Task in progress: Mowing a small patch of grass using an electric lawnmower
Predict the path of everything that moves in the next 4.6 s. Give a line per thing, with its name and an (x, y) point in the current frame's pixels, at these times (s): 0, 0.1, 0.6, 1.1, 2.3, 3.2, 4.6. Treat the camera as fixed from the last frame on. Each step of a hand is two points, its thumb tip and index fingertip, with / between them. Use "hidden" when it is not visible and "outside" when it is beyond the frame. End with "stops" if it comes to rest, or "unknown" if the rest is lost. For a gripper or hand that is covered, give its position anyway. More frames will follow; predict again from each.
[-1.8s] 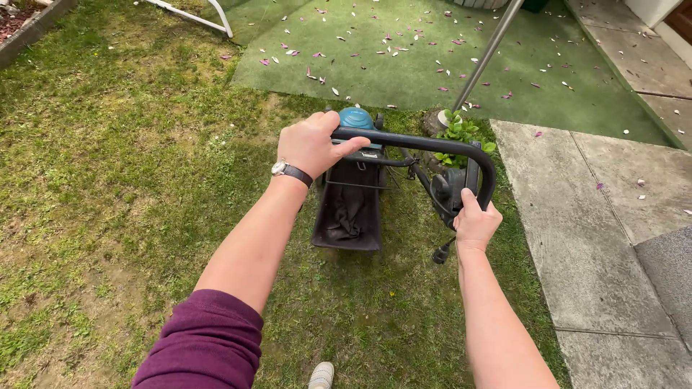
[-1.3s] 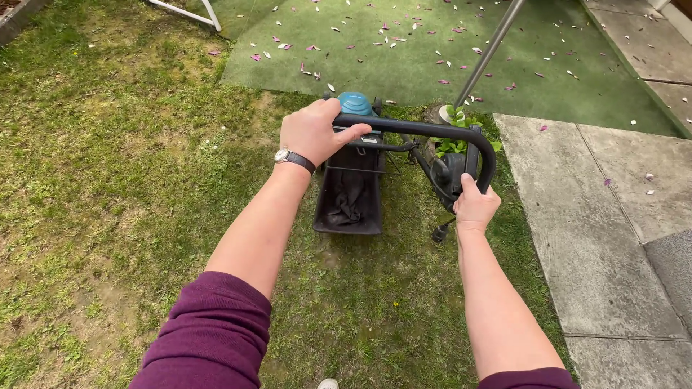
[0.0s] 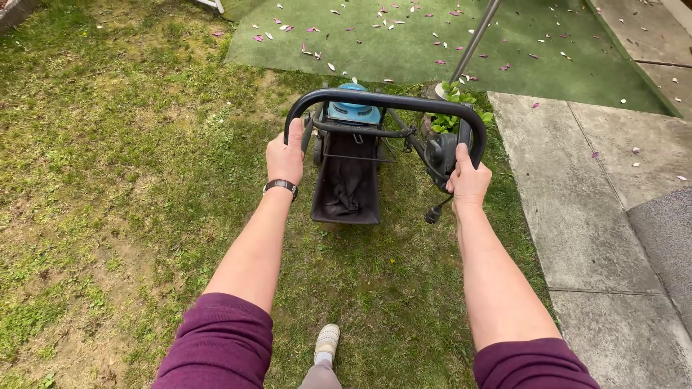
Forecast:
blue and black electric lawnmower: (350, 147) (352, 158) (355, 229) (350, 290) outside outside hidden
left hand: (300, 122)/(302, 150) (296, 132)/(301, 161) (294, 196)/(299, 220) (277, 272)/(281, 291) outside outside unknown
right hand: (460, 145)/(455, 171) (480, 155)/(460, 182) (521, 223)/(481, 244) (531, 303)/(484, 321) outside outside unknown

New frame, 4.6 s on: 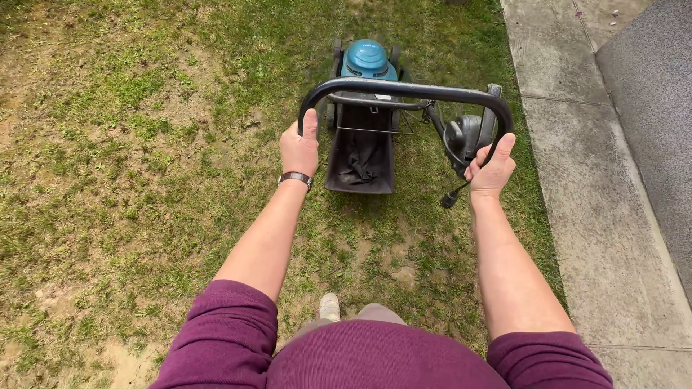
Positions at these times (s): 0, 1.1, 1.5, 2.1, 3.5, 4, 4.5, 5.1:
blue and black electric lawnmower: (364, 111) (381, 271) (368, 309) outside outside outside outside outside
left hand: (314, 113)/(316, 139) (301, 275)/(306, 288) (297, 320)/(302, 328) outside outside outside outside outside
right hand: (513, 137)/(476, 161) (550, 308)/(501, 316) (560, 368)/(505, 365) outside outside outside outside unknown

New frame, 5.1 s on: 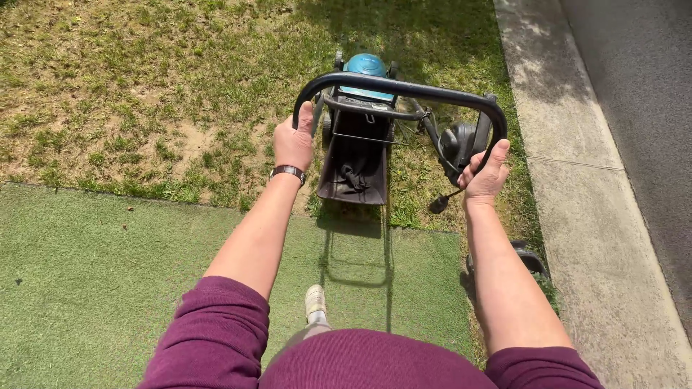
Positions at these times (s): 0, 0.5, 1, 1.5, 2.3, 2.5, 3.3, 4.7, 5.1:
blue and black electric lawnmower: (359, 124) (378, 186) (374, 230) (343, 293) outside outside outside outside outside
left hand: (309, 105)/(310, 133) (284, 174)/(289, 200) (279, 220)/(284, 246) (253, 300)/(259, 319) outside outside outside outside outside
right hand: (508, 144)/(471, 169) (508, 219)/(469, 240) (533, 270)/(486, 288) (526, 367)/(477, 373) outside outside outside outside outside

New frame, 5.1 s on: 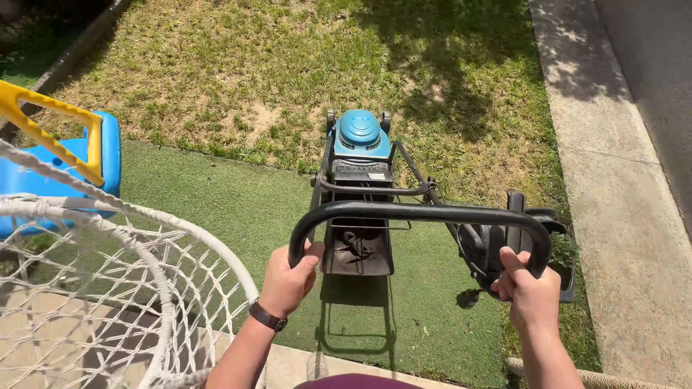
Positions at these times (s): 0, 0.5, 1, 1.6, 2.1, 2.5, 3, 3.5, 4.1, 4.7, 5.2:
blue and black electric lawnmower: (360, 186) (341, 170) (351, 154) (368, 152) (360, 114) (341, 84) (341, 61) (347, 52) (345, 69) (355, 33) (363, 2)
left hand: (317, 257)/(305, 267) (282, 241)/(272, 250) (267, 199)/(264, 181) (270, 242)/(268, 247) (270, 174)/(252, 161) (274, 136)/(273, 143) (271, 90)/(268, 100) (280, 79)/(272, 95) (285, 133)/(285, 143) (297, 53)/(298, 66) (294, 8)/(295, 18)
right hand: (505, 251)/(515, 274) (471, 247)/(477, 261) (461, 206)/(465, 217) (443, 266)/(442, 283) (421, 200)/(420, 216) (416, 149)/(416, 167) (411, 110)/(410, 123) (412, 102)/(414, 114) (413, 154)/(411, 164) (414, 77)/(413, 87) (403, 20)/(404, 32)

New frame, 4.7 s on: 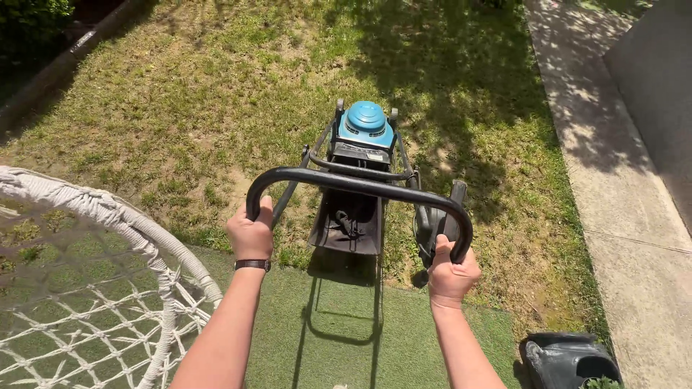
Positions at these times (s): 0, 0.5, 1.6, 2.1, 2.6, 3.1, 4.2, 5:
blue and black electric lawnmower: (357, 171) (368, 119) (346, 50) (355, 19) (369, 5) outside outside outside
left hand: (266, 200)/(266, 221) (267, 120)/(267, 134) (300, 52)/(299, 65) (301, 29)/(301, 39) (313, 12)/(314, 22) outside/(325, 5) outside outside
right hand: (444, 236)/(442, 250) (426, 148)/(427, 164) (424, 73)/(423, 85) (413, 47)/(411, 58) (419, 31)/(417, 42) (420, 13)/(418, 22) outside outside

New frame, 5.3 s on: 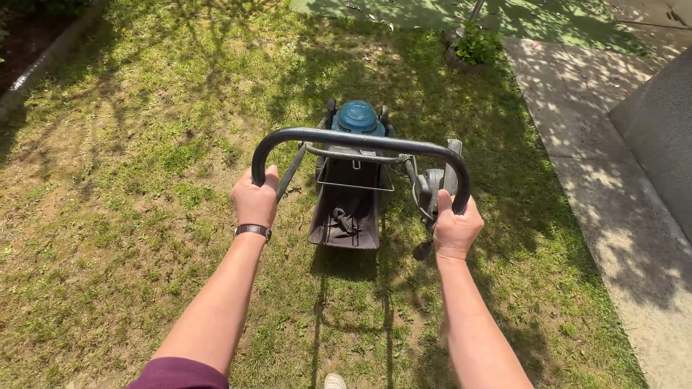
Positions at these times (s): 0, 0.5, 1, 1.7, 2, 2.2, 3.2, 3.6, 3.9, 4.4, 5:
blue and black electric lawnmower: (351, 169) (341, 184) (331, 172) (340, 123) (349, 112) (353, 98) (359, 35) (362, 20) (366, 5) outside outside
left hand: (276, 171)/(275, 185) (290, 175)/(280, 175) (265, 214)/(263, 227) (283, 122)/(279, 138) (286, 100)/(282, 115) (297, 86)/(294, 102) (313, 29)/(310, 42) (324, 12)/(320, 26) outside/(322, 6) outside outside
right hand: (445, 189)/(448, 207) (430, 192)/(441, 198) (428, 230)/(429, 238) (441, 139)/(441, 151) (435, 118)/(437, 132) (438, 106)/(441, 119) (425, 48)/(426, 57) (429, 32)/(430, 39) (426, 9)/(427, 19) outside outside

